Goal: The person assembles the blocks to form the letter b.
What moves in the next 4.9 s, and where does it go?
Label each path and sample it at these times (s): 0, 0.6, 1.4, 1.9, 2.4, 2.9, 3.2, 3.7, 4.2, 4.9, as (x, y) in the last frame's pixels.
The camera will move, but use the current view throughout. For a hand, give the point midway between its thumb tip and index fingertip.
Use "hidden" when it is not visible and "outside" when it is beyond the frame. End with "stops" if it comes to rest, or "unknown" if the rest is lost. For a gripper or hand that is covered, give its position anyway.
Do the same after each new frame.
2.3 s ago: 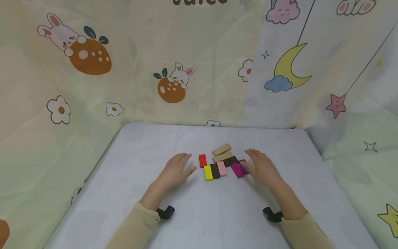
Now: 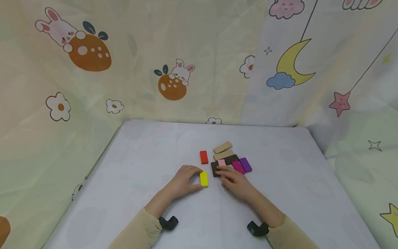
dark brown block: (215, 169) (215, 172) (215, 172) (209, 171) (205, 170) stops
right hand: (219, 177) (218, 178) (214, 174) (209, 173) (205, 171) (202, 171) (202, 171) (203, 171) (203, 171) (204, 164)

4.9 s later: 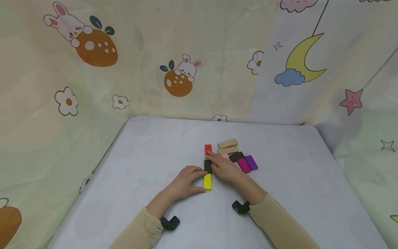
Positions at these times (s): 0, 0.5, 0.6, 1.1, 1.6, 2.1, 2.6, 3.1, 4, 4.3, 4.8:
red block: (208, 150) (218, 154) (222, 155) (227, 156) (234, 160) (246, 157) stops
long natural wood block: (228, 144) (228, 144) (228, 144) (228, 144) (228, 144) (228, 143) (224, 147) (223, 147) (224, 147) (223, 147) (213, 146)
light pink block: (225, 156) hidden hidden hidden (245, 153) stops
dark brown block: (236, 156) (243, 152) (246, 150) (248, 149) (249, 144) stops
magenta block: (244, 165) (248, 161) (252, 161) (255, 162) stops
purple block: (251, 163) (255, 163) (258, 163) (263, 163) stops
right hand: (209, 161) (222, 160) (226, 159) (228, 160) (231, 161) (224, 152) (224, 153) (226, 151) (225, 148) (225, 147) (215, 147)

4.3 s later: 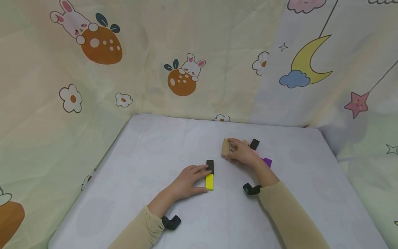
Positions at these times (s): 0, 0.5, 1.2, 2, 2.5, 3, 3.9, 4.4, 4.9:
long natural wood block: (226, 147) (216, 147) (210, 151) stops
right hand: (228, 148) (218, 148) (212, 151) (212, 152) (212, 151) (212, 151) (212, 150) (217, 150) (232, 150)

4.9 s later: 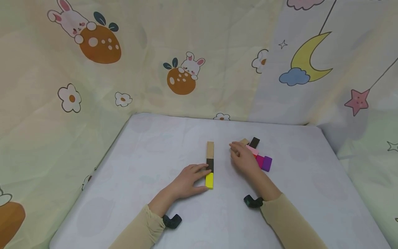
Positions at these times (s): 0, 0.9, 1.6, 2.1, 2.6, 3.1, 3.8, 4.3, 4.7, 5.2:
long natural wood block: (243, 143) (231, 147) (229, 147) (229, 147) (226, 145) (218, 139) (213, 133) stops
right hand: (232, 149) (232, 149) (233, 148) (232, 148) (228, 146) (220, 139) (216, 133) stops

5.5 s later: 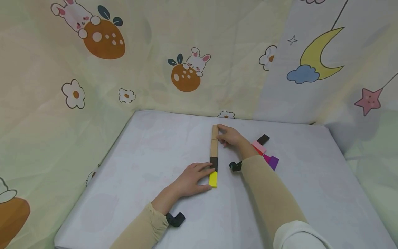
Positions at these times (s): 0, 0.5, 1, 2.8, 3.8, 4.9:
red block: hidden (256, 150) (256, 150) (249, 151) stops
right hand: (218, 131) (218, 132) (225, 136) (252, 149) (250, 152) (250, 152)

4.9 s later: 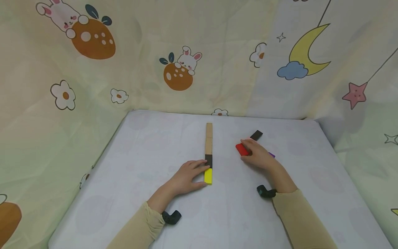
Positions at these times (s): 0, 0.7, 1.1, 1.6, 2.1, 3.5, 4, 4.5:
red block: (242, 149) (239, 149) (240, 149) (237, 145) (229, 141) (219, 142) stops
right hand: (244, 149) (244, 150) (244, 150) (242, 146) (233, 142) (223, 143) stops

